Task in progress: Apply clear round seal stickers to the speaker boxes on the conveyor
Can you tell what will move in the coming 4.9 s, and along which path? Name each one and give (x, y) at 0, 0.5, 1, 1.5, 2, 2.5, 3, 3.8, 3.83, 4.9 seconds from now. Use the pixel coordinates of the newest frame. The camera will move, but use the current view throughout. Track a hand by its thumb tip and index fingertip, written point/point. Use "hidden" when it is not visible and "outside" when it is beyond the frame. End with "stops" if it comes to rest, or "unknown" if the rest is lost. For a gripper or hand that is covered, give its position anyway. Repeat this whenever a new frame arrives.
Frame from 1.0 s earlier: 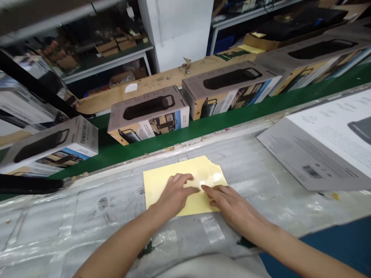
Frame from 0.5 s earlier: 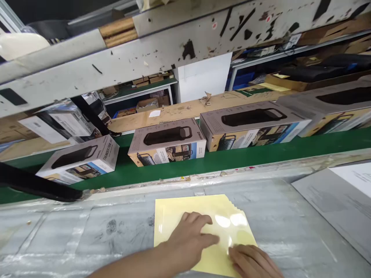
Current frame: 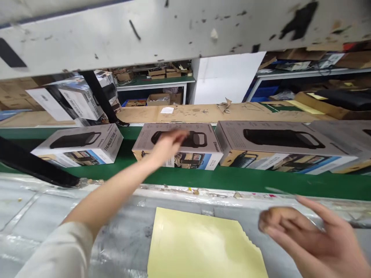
speaker box: (177, 145) (178, 155) (174, 157) (169, 152) (154, 149) (139, 150) (137, 149) (138, 152) (139, 151) (151, 173)
clear round seal sticker: (278, 192) (171, 111) (180, 119) (190, 128) (203, 139) (180, 136) hidden hidden hidden hidden
left hand: (182, 145)/(190, 141) (163, 130)/(167, 131) (157, 131)/(162, 128) (169, 131)/(166, 132) (198, 136)/(196, 135) (182, 137)/(183, 135) (179, 136)/(179, 135) (175, 142)/(177, 132) (175, 142)/(177, 131) (211, 261)/(210, 249)
right hand: (260, 213)/(276, 183) (170, 130)/(173, 113) (170, 129)/(166, 112) (192, 126)/(195, 122) (201, 143)/(205, 137) (174, 141)/(182, 134) (171, 138)/(181, 137) (221, 202)/(223, 206) (230, 214)/(232, 217) (233, 243)/(228, 255)

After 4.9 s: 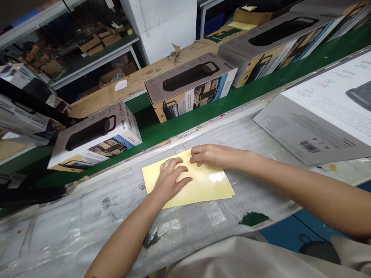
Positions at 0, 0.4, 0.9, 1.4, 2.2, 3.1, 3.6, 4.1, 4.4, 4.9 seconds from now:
speaker box: (190, 87) (190, 87) (190, 87) (190, 87) (190, 87) (190, 87) (171, 92) (167, 95) (162, 99) (151, 101)
clear round seal sticker: hidden hidden hidden hidden hidden (207, 99) (180, 83) (161, 71) (151, 66) (121, 106)
left hand: (190, 178)/(188, 172) (190, 178)/(188, 172) (191, 178)/(187, 172) (190, 177)/(191, 172) (181, 177)/(200, 177) (185, 171)/(195, 170) (168, 106)/(167, 97) (166, 107)/(165, 98) (164, 110)/(165, 103) (131, 114)/(131, 107)
right hand: (198, 159)/(198, 168) (199, 161)/(197, 169) (197, 160)/(196, 168) (203, 161)/(204, 165) (209, 161)/(195, 162) (209, 127)/(210, 105) (176, 99)/(166, 91) (170, 103)/(161, 79) (158, 87)/(154, 68) (120, 109)/(124, 105)

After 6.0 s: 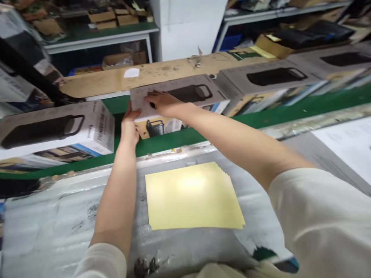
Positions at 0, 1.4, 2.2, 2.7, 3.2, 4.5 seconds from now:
speaker box: (179, 104) (165, 109) stops
left hand: (140, 110)/(133, 97) (203, 187)/(219, 192) (208, 191)/(219, 196) (206, 193)/(219, 194) (209, 195)/(219, 195) (214, 199)/(220, 197)
right hand: (153, 103)/(144, 101) (254, 204)/(250, 204) (237, 217)/(233, 204) (236, 221)/(226, 211) (232, 216)/(227, 207) (274, 223)/(310, 204)

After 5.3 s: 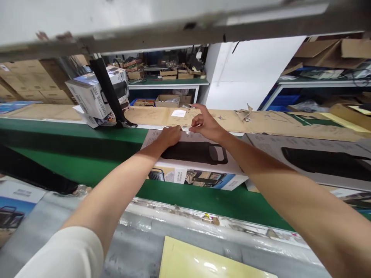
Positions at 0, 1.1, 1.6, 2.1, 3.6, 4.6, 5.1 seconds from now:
speaker box: (193, 159) (185, 157) (161, 153) (155, 152) (143, 150) (135, 186) (135, 186)
yellow sticker backing sheet: (212, 263) (212, 263) (212, 263) (212, 263) (212, 263) outside outside
clear round seal sticker: (188, 106) (215, 111) (215, 145) (198, 141) hidden hidden hidden
left hand: (178, 132)/(180, 132) (182, 133)/(179, 132) (190, 132)/(192, 126) (199, 140)/(199, 138) (189, 139)/(192, 134) outside unknown
right hand: (187, 131)/(190, 106) (210, 127)/(214, 112) (217, 148)/(219, 143) (192, 146)/(204, 142) (218, 200)/(224, 204) outside unknown

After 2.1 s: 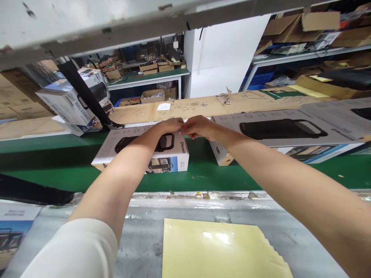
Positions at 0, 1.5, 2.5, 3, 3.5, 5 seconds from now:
speaker box: (143, 148) (130, 147) (101, 161) stops
yellow sticker backing sheet: (220, 250) (220, 250) (235, 276) outside hidden hidden
stack of yellow sticker sheets: hidden hidden hidden outside outside (237, 277)
left hand: (183, 129)/(183, 128) (175, 130)/(177, 125) outside outside unknown
right hand: (176, 135)/(186, 130) (202, 178)/(208, 180) outside unknown

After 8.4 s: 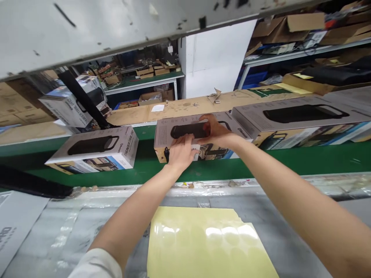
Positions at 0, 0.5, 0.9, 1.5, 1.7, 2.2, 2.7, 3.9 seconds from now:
speaker box: (200, 137) (191, 139) (185, 141) (177, 143) (176, 142) (176, 142) (177, 143) (174, 147)
clear round seal sticker: hidden (174, 121) (157, 132) (146, 128) hidden hidden hidden hidden
left hand: (196, 151)/(194, 137) (163, 134)/(160, 131) (158, 135)/(154, 126) (157, 141)/(155, 135) (155, 141)/(154, 135) (153, 141)/(152, 135) (151, 142)/(149, 136) (155, 210)/(161, 206)
right hand: (198, 142)/(199, 121) (172, 122)/(177, 120) (158, 132)/(160, 129) (149, 133)/(147, 125) (148, 131)/(143, 125) (146, 133)/(142, 125) (149, 135)/(143, 139) (167, 230)/(163, 238)

